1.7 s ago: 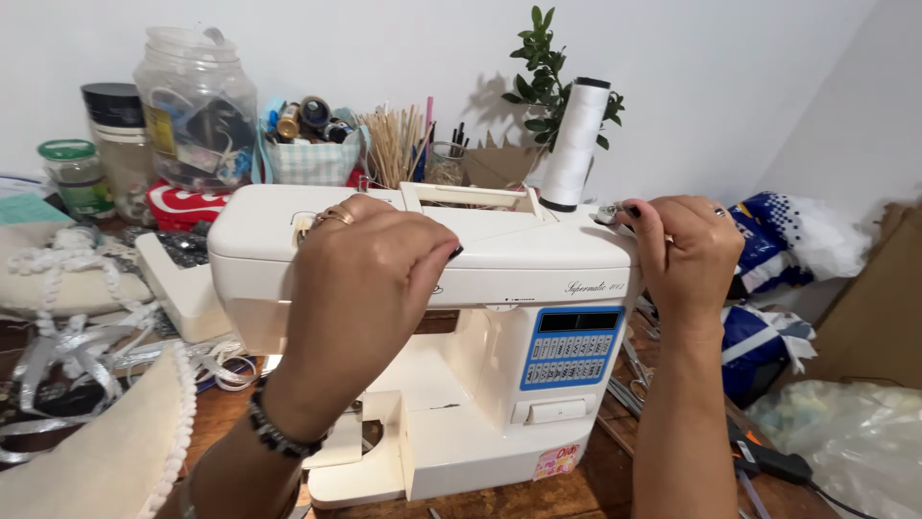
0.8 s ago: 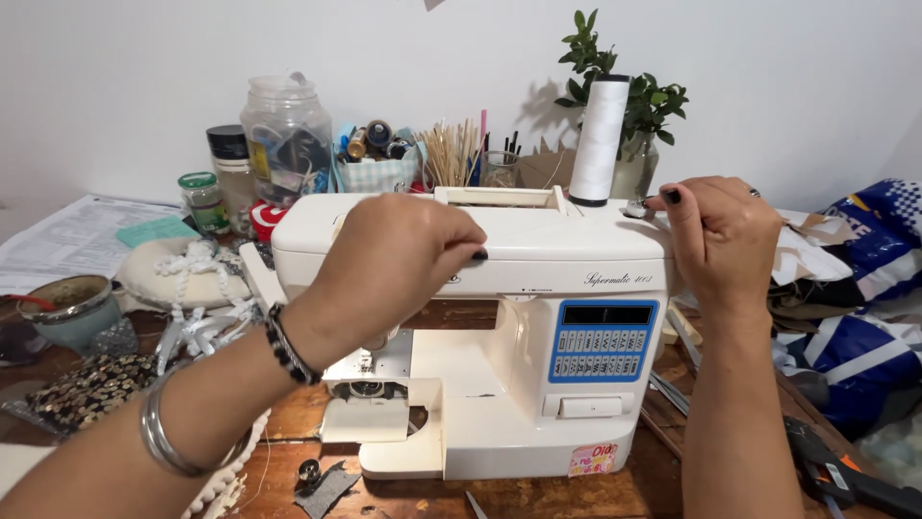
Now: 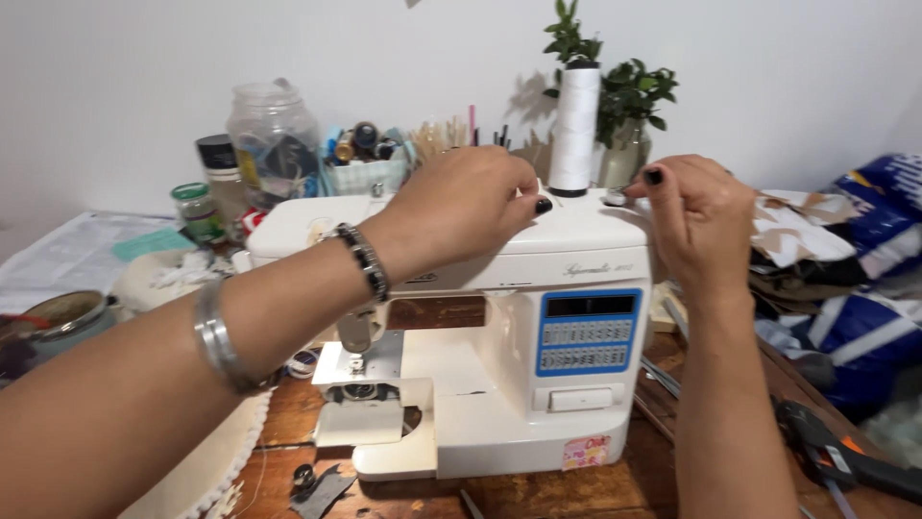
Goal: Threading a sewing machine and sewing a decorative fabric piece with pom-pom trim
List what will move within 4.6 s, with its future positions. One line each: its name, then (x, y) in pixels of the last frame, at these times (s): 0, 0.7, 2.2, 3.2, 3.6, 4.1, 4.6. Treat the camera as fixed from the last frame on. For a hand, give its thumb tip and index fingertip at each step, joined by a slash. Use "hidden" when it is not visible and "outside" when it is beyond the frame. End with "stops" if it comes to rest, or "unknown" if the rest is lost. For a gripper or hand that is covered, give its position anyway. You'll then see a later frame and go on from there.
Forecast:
white thread spool: (575, 128) (575, 128) (549, 131) (486, 139) (491, 138) (521, 136) (558, 133)
strand of white thread: hidden hidden hidden (418, 289) (425, 261) (450, 254) (646, 261)
left hand: (536, 194)/(520, 223) (507, 203)/(494, 238) (542, 476)/(573, 484) (348, 336)/(354, 352) (348, 322)/(353, 331) (351, 307)/(386, 299) (714, 341)/(753, 341)
right hand: (654, 162)/(631, 191) (655, 167)/(632, 192) (652, 185)/(630, 202) (644, 197)/(637, 166) (633, 198)/(622, 200) (657, 189)/(647, 180) (648, 197)/(631, 190)

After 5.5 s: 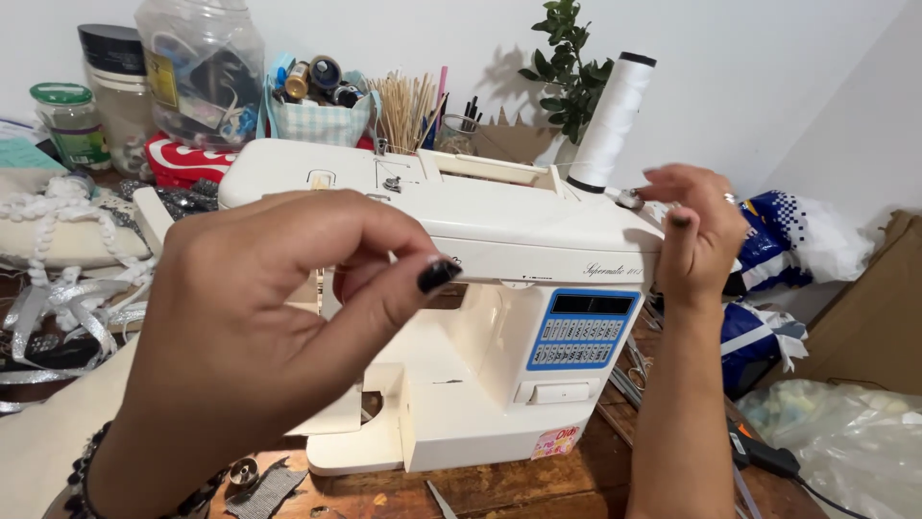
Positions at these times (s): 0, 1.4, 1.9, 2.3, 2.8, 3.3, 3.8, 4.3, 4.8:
white thread spool: (612, 123) (612, 124) (611, 124) (603, 120) (600, 118) (633, 129) stops
strand of white thread: (533, 235) (530, 244) (518, 242) (526, 250) (540, 264) (562, 285) (549, 248) (541, 236) (548, 248)
left hand: (427, 256)/(417, 279) (444, 291)/(438, 292) (413, 291)/(386, 313) (566, 361)/(568, 353) (713, 455)/(710, 451) (480, 374)/(472, 385) (460, 298)/(455, 291) (435, 273)/(436, 269) (448, 289)/(465, 282)
right hand: (688, 211)/(648, 184) (677, 197)/(645, 183) (680, 193)/(654, 195) (690, 203)/(651, 206) (694, 213)/(639, 169) (675, 192)/(631, 195) (682, 195)/(649, 206) (683, 196)/(653, 197) (689, 207)/(637, 173)

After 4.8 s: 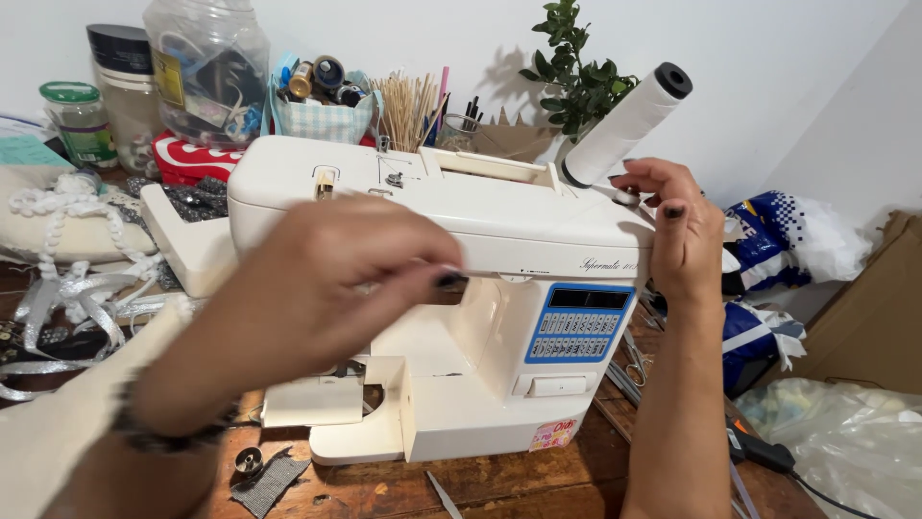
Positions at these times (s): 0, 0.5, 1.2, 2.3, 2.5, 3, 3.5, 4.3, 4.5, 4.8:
white thread spool: (624, 125) (620, 123) (604, 120) (617, 125) stops
strand of white thread: (540, 235) (724, 320) (532, 217) (380, 148) (375, 153) (347, 159) (408, 226) (514, 252) stops
left hand: (445, 274)/(461, 268) (809, 458)/(840, 447) (422, 243)/(422, 247) (1, 124)/outside outside (23, 176)/(20, 239) outside/(23, 263) (342, 282)/(345, 313) (416, 302)/(405, 332) (422, 304)/(420, 327)
right hand: (679, 200)/(632, 169) (677, 192)/(640, 201) (691, 197)/(649, 198) (654, 190)/(640, 170) (652, 186)/(642, 176) (673, 196)/(642, 191) (655, 196)/(653, 207) (672, 186)/(644, 202) (691, 205)/(629, 181) (678, 182)/(646, 199)

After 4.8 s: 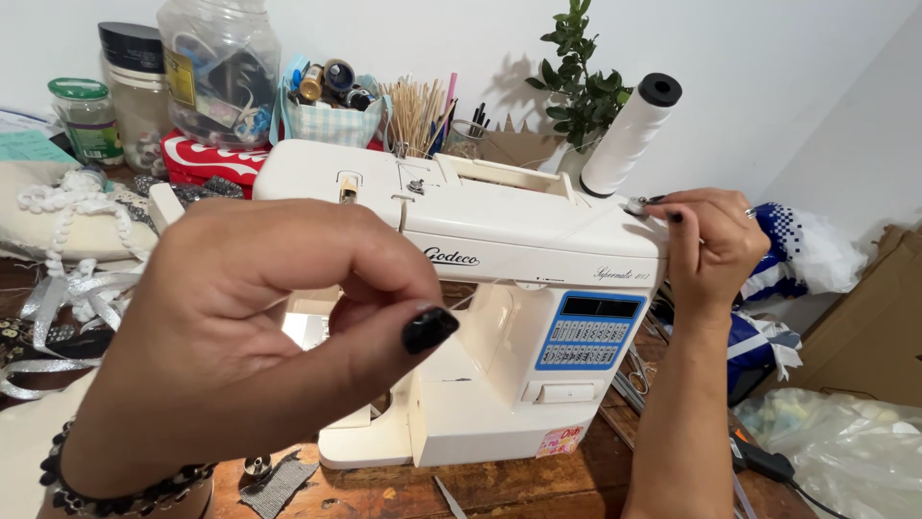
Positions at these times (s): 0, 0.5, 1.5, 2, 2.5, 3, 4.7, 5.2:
white thread spool: (630, 136) (630, 136) (630, 136) (630, 136) (623, 129) (663, 142) (617, 137) (617, 137)
strand of white thread: (536, 261) (575, 276) (568, 249) (550, 236) (715, 288) (585, 232) hidden hidden
left hand: (447, 308)/(441, 331) (508, 347)/(494, 360) (486, 298)/(480, 306) (454, 260)/(445, 271) (770, 387)/(794, 368) (502, 253)/(508, 269) (471, 201)/(476, 206) unknown
right hand: (683, 193)/(651, 208) (691, 195)/(657, 208) (694, 200)/(655, 207) (694, 210)/(638, 202) (694, 205)/(650, 200) (692, 200)/(656, 211) unknown

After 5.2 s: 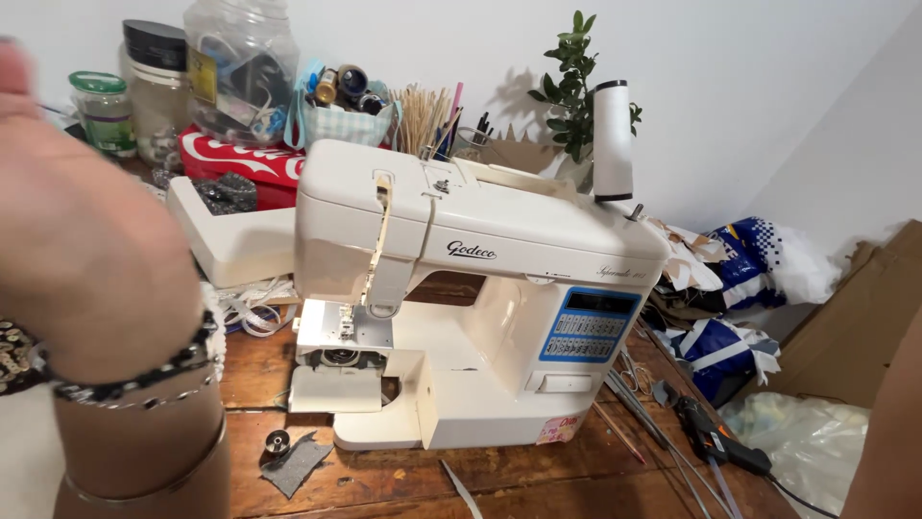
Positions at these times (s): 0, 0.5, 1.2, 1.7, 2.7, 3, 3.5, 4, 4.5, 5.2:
small metal bobbin with white thread: hidden (899, 172) (648, 195) (641, 206) (643, 221) (642, 218) (645, 218) (644, 221) (641, 221) (637, 216)
strand of white thread: hidden hidden (577, 185) (562, 196) (553, 205) (550, 208) (562, 187) (523, 235) (509, 207) (547, 227)

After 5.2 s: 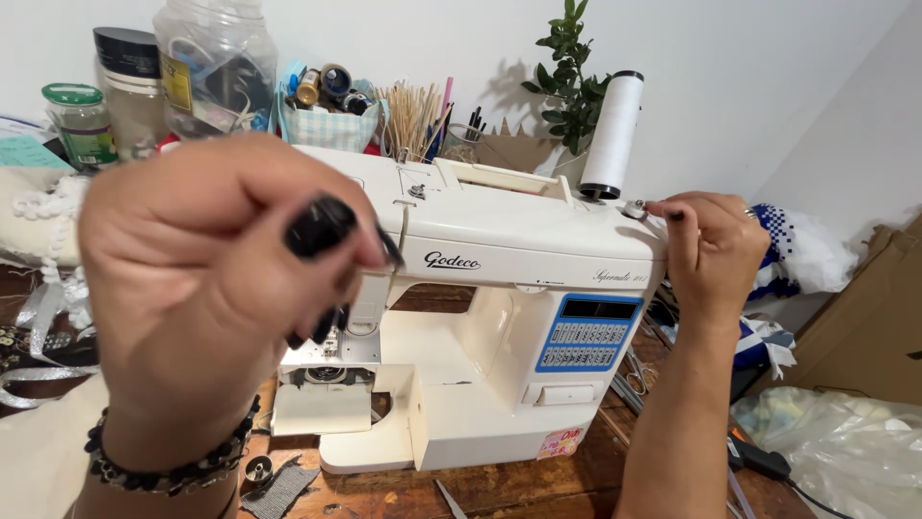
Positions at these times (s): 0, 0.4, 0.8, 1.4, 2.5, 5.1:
strand of white thread: (511, 238) (544, 316) (477, 229) hidden hidden hidden
left hand: (353, 235)/(386, 272) (454, 385)/(443, 398) (311, 217)/(331, 260) (14, 126)/(74, 92) (15, 34)/(97, 20) unknown
right hand: (682, 195)/(649, 210) (689, 218)/(627, 202) (700, 202)/(635, 199) (717, 205)/(657, 214) (615, 192)/(614, 206) (663, 186)/(638, 198)

